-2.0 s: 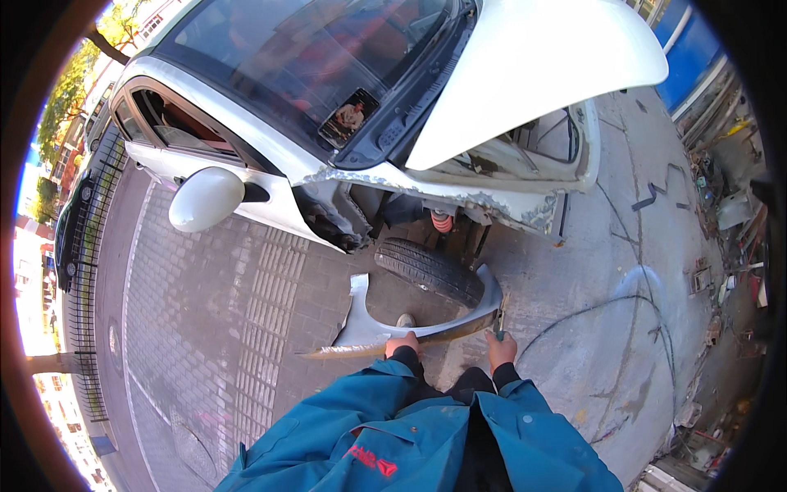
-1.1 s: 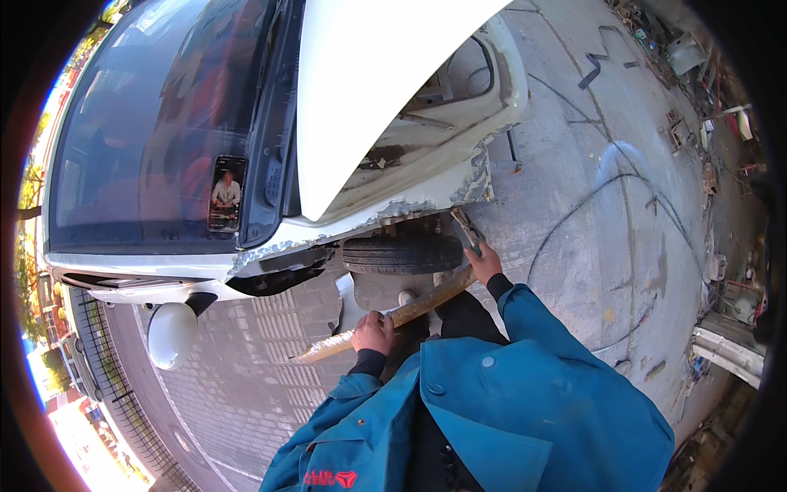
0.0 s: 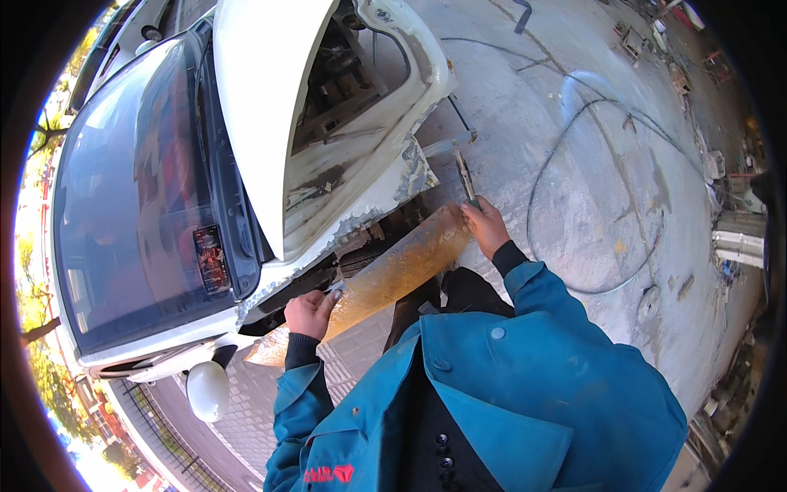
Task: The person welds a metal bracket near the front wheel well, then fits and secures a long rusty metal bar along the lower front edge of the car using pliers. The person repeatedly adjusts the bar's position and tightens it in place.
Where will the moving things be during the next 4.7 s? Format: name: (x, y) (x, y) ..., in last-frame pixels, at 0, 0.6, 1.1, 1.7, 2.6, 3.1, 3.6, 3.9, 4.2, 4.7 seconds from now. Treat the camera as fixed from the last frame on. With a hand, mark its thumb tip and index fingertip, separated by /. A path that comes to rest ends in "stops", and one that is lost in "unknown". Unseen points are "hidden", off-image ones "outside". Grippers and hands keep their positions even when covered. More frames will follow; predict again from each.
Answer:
rusty metal fender panel: (379, 280) (367, 265) (369, 266) (363, 271) (364, 276) (354, 283) (349, 280) stops
green-handled locking pliers: (466, 180) (465, 163) (465, 165) (465, 160) (475, 146) (476, 146) (479, 138) (476, 139) (472, 142) (481, 142)
left hand: (338, 293)/(320, 310) (333, 274)/(315, 288) (329, 276)/(310, 283) (332, 275)/(314, 280) (336, 278)/(325, 277) (291, 333)/(301, 333) (280, 326)/(294, 337) (276, 327)/(291, 338) (269, 328)/(286, 337) (268, 325)/(284, 335)
right hand: (463, 204)/(463, 206) (452, 192)/(456, 191) (451, 195)/(456, 195) (454, 192)/(459, 189) (476, 179)/(477, 177) (477, 177)/(481, 175) (483, 171)/(485, 169) (481, 171)/(482, 169) (480, 178)/(481, 175) (488, 177)/(487, 174)

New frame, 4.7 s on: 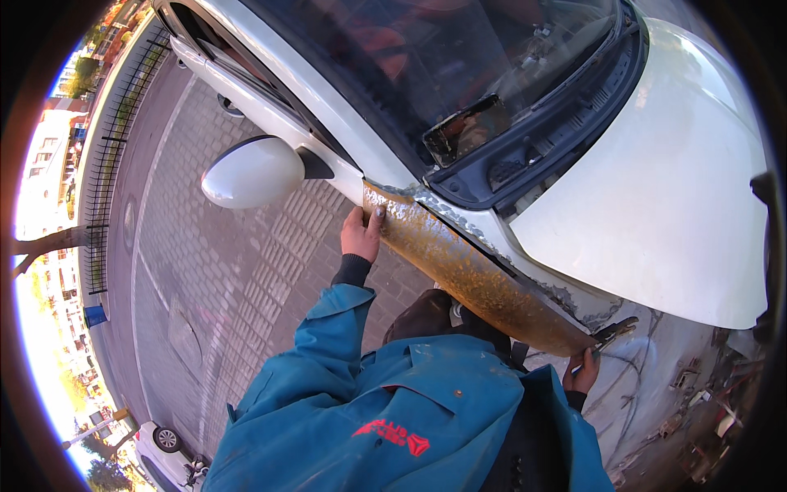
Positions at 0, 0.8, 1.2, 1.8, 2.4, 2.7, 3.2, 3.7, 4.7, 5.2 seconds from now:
rusty metal fender panel: (470, 273) (475, 271) (473, 271) (478, 278) (489, 282) (487, 282) (495, 289) (505, 294) stops
green-handled locking pliers: (612, 333) (619, 325) (616, 326) (613, 327) (609, 318) (608, 318) (605, 317) (604, 319) (623, 313) (619, 302)
left hand: (381, 207)/(369, 222) (378, 193)/(371, 219) (373, 190)/(365, 211) (369, 188)/(351, 212) (354, 180)/(340, 202) (342, 174)/(335, 199) (358, 174)/(329, 175) unknown
right hand: (589, 349)/(589, 344) (598, 342)/(598, 339) (593, 341)/(592, 339) (591, 337)/(590, 338) (587, 331)/(588, 326) (585, 328)/(587, 324) (580, 330)/(583, 326) (579, 332)/(581, 328) (597, 331)/(601, 328) (595, 319)/(597, 321)

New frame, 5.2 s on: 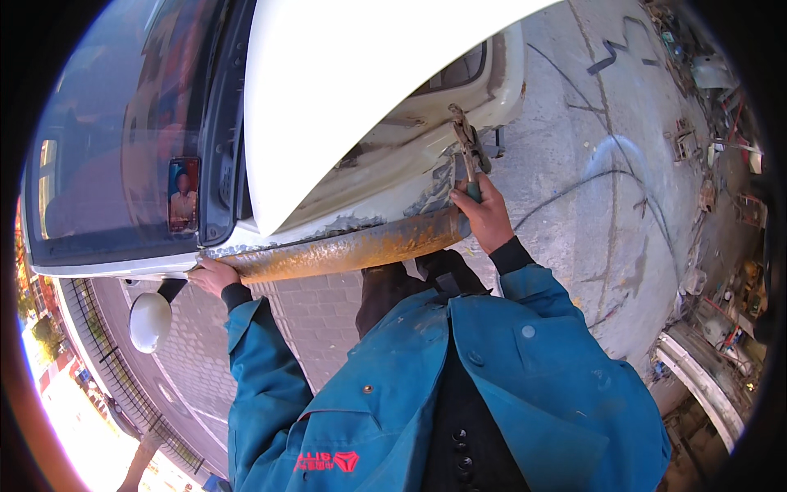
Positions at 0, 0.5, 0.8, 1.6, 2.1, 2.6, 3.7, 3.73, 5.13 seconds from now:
rusty metal fender panel: (344, 251) (343, 252) (344, 252) (342, 256) (339, 253) (338, 254) (341, 255) (340, 257) (315, 258)
green-handled locking pliers: (469, 151) (468, 142) (466, 149) (472, 206) (476, 201) (475, 200) (475, 187) (476, 187) (480, 183)
right hand: (453, 193)/(460, 191) (448, 190)/(460, 187) (454, 194)/(464, 190) (451, 235)/(458, 235) (451, 227)/(458, 227) (451, 229)/(459, 228) (462, 226)/(467, 227) (462, 226)/(467, 227) (472, 211)/(476, 212)

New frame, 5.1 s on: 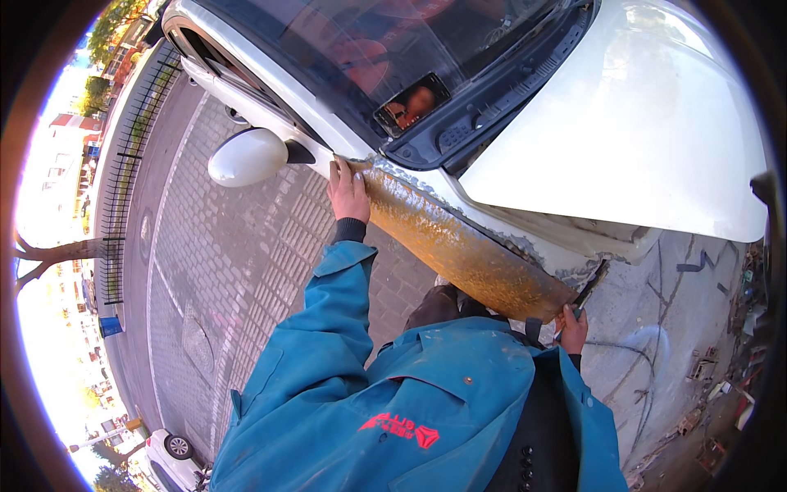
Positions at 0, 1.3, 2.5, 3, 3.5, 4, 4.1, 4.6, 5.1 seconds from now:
green-handled locking pliers: (587, 289) (595, 297) (597, 303) (599, 301) (599, 294) (601, 293) (602, 295) (601, 287) (597, 286)
left hand: (357, 175)/(340, 157) (295, 167)/(295, 166) (302, 144)/(309, 142) (365, 187)/(340, 191) (363, 184)/(342, 194) (364, 181)/(342, 192) (364, 181)/(343, 192) (361, 177)/(340, 181) (355, 172)/(335, 180)
right hand: (568, 304)/(569, 307) (572, 311)/(575, 315) (572, 321)/(575, 324) (576, 316)/(578, 319) (579, 308)/(580, 311) (580, 307)/(582, 310) (581, 307)/(583, 310) (578, 302)/(581, 303) (574, 299)/(576, 298)

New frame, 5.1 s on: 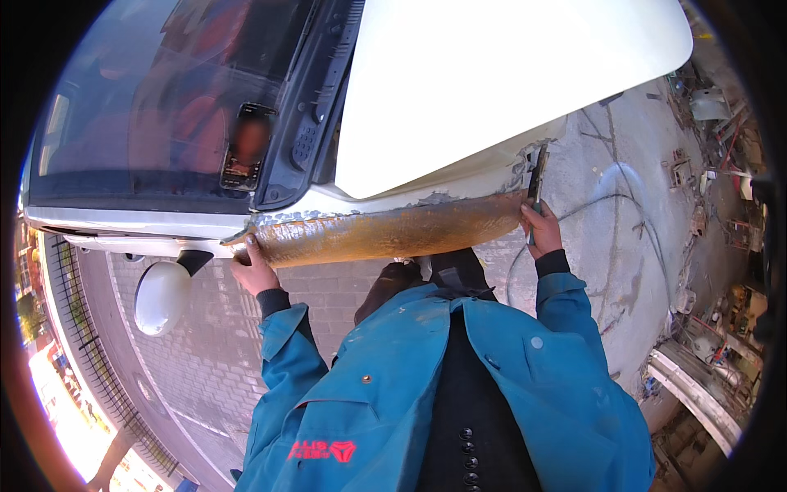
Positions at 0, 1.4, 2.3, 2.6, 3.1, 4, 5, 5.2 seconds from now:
rusty metal fender panel: (384, 234) (402, 231) (377, 233) (374, 232) (376, 232) (377, 232) (380, 236) (382, 239)
green-handled locking pliers: (537, 178) (526, 186) (632, 250) (645, 247) (598, 265) (570, 232) (534, 210) (534, 209)
left hand: (251, 237)/(243, 252) (243, 224)/(216, 247) (238, 224)/(213, 247) (238, 225)/(212, 248) (238, 225)/(212, 246) (241, 224)/(213, 246) stops
right hand: (523, 205)/(524, 201) (514, 209)/(514, 205) (621, 285)/(615, 278) (645, 280)/(639, 275) (610, 312)/(594, 298) (568, 257)/(565, 224) (548, 233)/(534, 210) (549, 231)/(532, 208)

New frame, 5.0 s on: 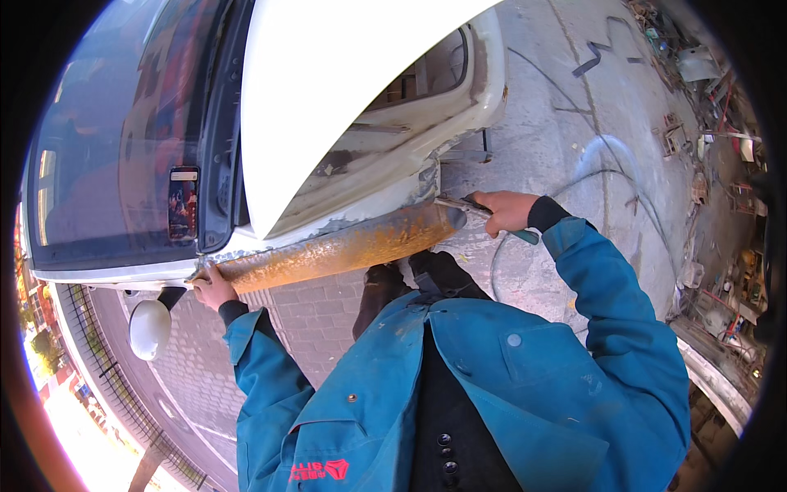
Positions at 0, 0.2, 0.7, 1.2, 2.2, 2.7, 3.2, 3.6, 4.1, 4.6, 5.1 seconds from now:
rusty metal fender panel: (337, 250) (338, 252) (338, 254) (339, 253) (316, 257) (258, 278) (252, 283) (253, 278) (244, 282) (284, 262) (316, 251)
left hand: (209, 261)/(193, 280) (210, 262)/(194, 280) (210, 262)/(194, 281) (211, 261)/(194, 281) (221, 275)/(200, 276) (227, 287)/(207, 272) (220, 287)/(213, 282) (239, 279)/(242, 279) (232, 282)/(241, 282) (223, 287)/(215, 282) (232, 269)/(195, 274)
right hand: (491, 234)/(478, 208) (492, 231)/(475, 207) (485, 221)/(474, 203) (477, 221)/(480, 208) (468, 220)/(466, 197) (247, 292)/(234, 280) (215, 265)/(219, 253) (220, 264)/(223, 252) (221, 264)/(223, 253) (213, 271)/(218, 254) (334, 250)/(341, 244)

